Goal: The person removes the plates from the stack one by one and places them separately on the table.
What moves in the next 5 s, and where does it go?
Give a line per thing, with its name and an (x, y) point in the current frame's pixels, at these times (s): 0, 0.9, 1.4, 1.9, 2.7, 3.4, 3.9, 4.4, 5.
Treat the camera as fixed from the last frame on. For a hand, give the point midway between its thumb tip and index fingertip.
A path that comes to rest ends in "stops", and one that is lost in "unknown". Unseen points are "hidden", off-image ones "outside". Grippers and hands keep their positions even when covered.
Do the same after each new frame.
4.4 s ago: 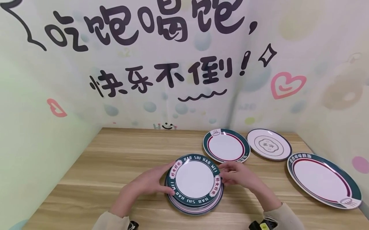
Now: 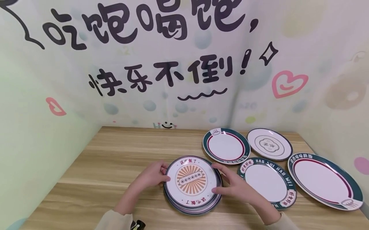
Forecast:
white plate with orange sunburst: (191, 180) (181, 160) (180, 143) (179, 140) (181, 142) stops
left hand: (169, 174) (159, 158) (160, 144) (162, 142) (163, 146) (164, 153) (167, 159) (168, 160) (172, 167)

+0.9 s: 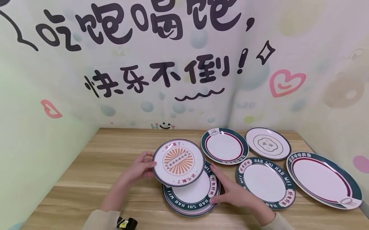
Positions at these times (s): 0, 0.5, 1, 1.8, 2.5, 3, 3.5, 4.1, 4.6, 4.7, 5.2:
white plate with orange sunburst: (178, 162) (177, 144) (177, 141) (179, 143) stops
green-rimmed plate with lettering: (191, 187) (191, 187) (191, 187) (191, 187) (191, 187) (191, 187) (191, 187) (188, 185) (176, 167) (171, 161) (148, 145)
left hand: (157, 160) (157, 146) (159, 143) (161, 147) (161, 154) (165, 160) (166, 161) (169, 168) (154, 159) (150, 156) (128, 150)

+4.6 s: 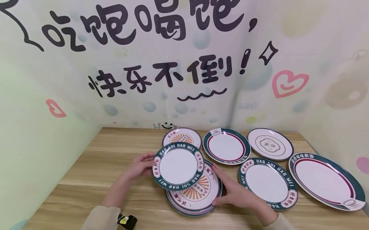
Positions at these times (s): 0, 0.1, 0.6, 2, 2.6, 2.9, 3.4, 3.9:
green-rimmed plate with lettering: (178, 166) (173, 161) (150, 144) (141, 144) stops
white plate with orange sunburst: (194, 187) (194, 187) (194, 187) (194, 187) (194, 187) (194, 187) (194, 185) (182, 182)
left hand: (157, 159) (152, 156) (131, 150) (124, 153) (134, 154) (147, 160) (169, 175) (163, 173)

